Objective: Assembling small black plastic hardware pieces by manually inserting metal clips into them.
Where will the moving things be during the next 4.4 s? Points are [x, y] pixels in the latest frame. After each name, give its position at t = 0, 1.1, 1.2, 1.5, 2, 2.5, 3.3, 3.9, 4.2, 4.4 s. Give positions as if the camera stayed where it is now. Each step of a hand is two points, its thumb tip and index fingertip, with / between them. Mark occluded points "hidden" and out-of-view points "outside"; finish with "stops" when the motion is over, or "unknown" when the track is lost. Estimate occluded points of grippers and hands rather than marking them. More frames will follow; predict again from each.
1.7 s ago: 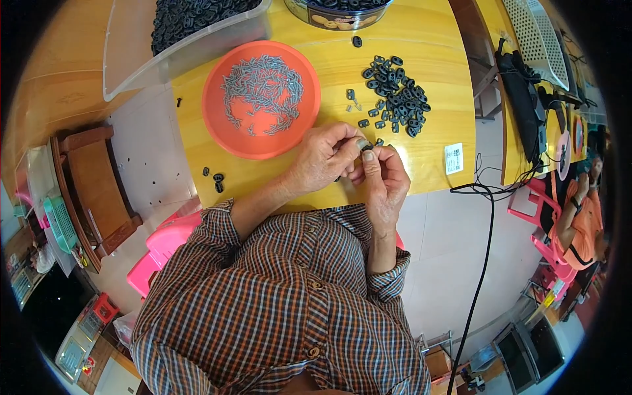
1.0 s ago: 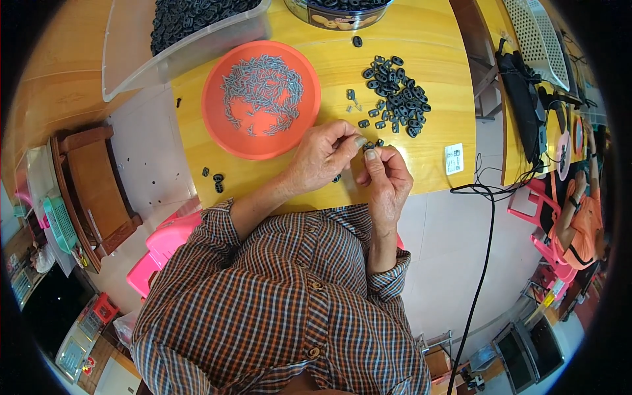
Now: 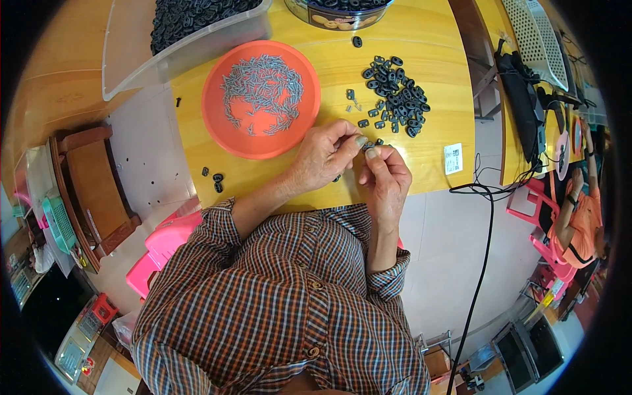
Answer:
small black plastic insert: [368, 146] [370, 147] [370, 146] [371, 147] [378, 144] [381, 143] [392, 142] [400, 145] [394, 144] [393, 144]
left hand: [359, 140]/[358, 141] [361, 139]/[363, 142] [361, 138]/[363, 141] [362, 140]/[364, 143] [368, 139]/[369, 141] [373, 148]/[374, 147] [381, 107]/[394, 100] [383, 113]/[386, 107] [377, 139]/[385, 133] [378, 145]/[381, 142]
right hand: [373, 152]/[369, 156] [377, 150]/[369, 154] [378, 150]/[369, 153] [379, 150]/[371, 154] [386, 148]/[378, 152] [388, 147]/[383, 150] [399, 148]/[392, 149] [407, 149]/[400, 149] [399, 149]/[393, 150] [399, 149]/[394, 151]

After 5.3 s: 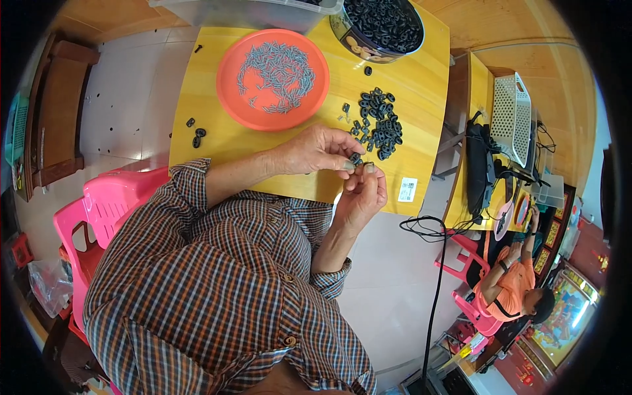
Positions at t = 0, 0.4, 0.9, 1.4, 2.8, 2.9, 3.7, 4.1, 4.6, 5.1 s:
small black plastic insert: [368, 164] [364, 163] [362, 160] [364, 161] [355, 162] [354, 162] [350, 163] [349, 163] [350, 167] hidden
black oval plastic housing: [355, 159] [352, 154] [352, 151] [349, 153] [347, 153] [346, 153] [346, 158] [346, 160] stops
left hand: [349, 161]/[362, 154] [346, 162]/[360, 149] [346, 159]/[359, 145] [341, 157]/[357, 147] [340, 160]/[353, 146] [340, 160]/[353, 146] [336, 164]/[354, 152] stops
right hand: [372, 169]/[365, 171] [369, 168]/[363, 169] [365, 165]/[359, 168] [366, 167]/[363, 167] [359, 167]/[352, 166] [359, 166]/[351, 165] [353, 167]/[347, 168] [352, 168]/[346, 167] [353, 169]/[347, 171] [353, 170]/[346, 173]

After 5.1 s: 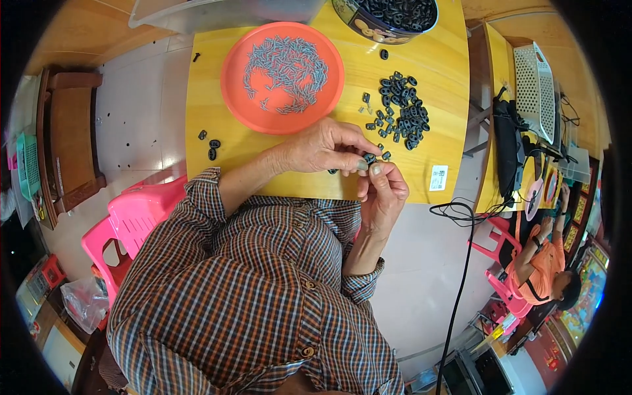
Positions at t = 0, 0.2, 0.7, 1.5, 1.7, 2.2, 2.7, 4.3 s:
black oval plastic housing: [369, 159] [369, 161] [367, 165] [361, 159] [344, 159] [335, 156] [334, 154] hidden
left hand: [358, 163]/[377, 153] [358, 164]/[377, 155] [358, 167]/[376, 160] [352, 166]/[365, 156] [337, 163]/[347, 153] [320, 159]/[335, 145] [319, 160]/[333, 142] [362, 129]/[366, 120]
right hand: [380, 166]/[374, 170] [377, 167]/[372, 170] [374, 170]/[367, 173] [377, 168]/[371, 172] [374, 172]/[372, 173] [365, 173]/[367, 174] [368, 158]/[372, 154] [390, 163]/[394, 165]

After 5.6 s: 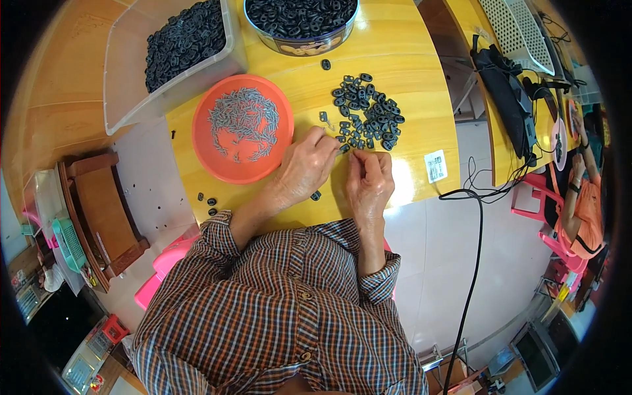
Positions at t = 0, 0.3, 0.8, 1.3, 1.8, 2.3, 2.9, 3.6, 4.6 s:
small black plastic insert: [345, 148] [345, 149] [348, 153] [353, 156] [357, 158] [362, 161] [394, 162] [397, 163] hidden
left hand: [335, 152]/[335, 146] [339, 154]/[339, 147] [340, 158]/[338, 151] [343, 155]/[346, 149] [352, 157]/[353, 156] [356, 159]/[357, 160] [372, 155]/[374, 149] [364, 163]/[366, 158] [321, 131]/[325, 123]
right hand: [357, 157]/[360, 156] [358, 157]/[360, 152] [358, 161]/[357, 152] [357, 163]/[360, 163] [360, 163]/[356, 164] [365, 163]/[359, 168] [395, 166]/[392, 168] [401, 168]/[397, 173] unknown

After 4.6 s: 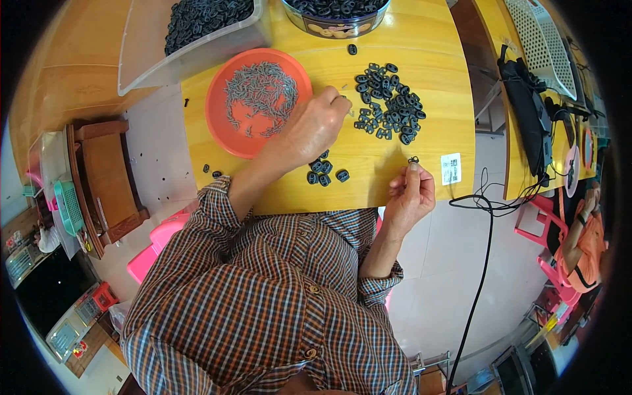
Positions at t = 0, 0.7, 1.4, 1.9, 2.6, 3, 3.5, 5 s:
small black plastic insert: hidden hidden [408, 159] [384, 147] stops
left hand: [339, 115]/[344, 107] [336, 121]/[340, 110] [344, 114]/[345, 108] [367, 131]/[373, 131] [372, 136]/[377, 135] [373, 137]/[376, 136] stops

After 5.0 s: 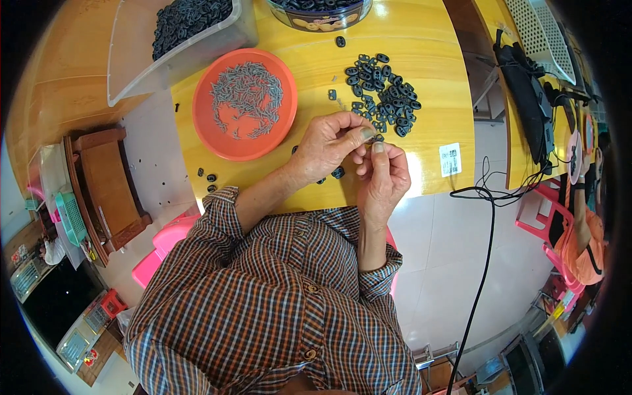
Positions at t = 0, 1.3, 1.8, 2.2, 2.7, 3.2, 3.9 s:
small black plastic insert: [377, 139] [370, 140] [373, 139] [371, 141] [385, 143] [394, 144] [395, 141]
left hand: [368, 132]/[372, 133] [364, 134]/[366, 136] [364, 133]/[365, 134] [362, 134]/[364, 136] [371, 131]/[373, 129] [382, 115]/[386, 108] [371, 131]/[378, 122]
right hand: [382, 146]/[375, 147] [371, 145]/[368, 147] [378, 145]/[370, 148] [375, 145]/[369, 150] [388, 148]/[381, 152] [397, 150]/[391, 153] [399, 148]/[393, 149]

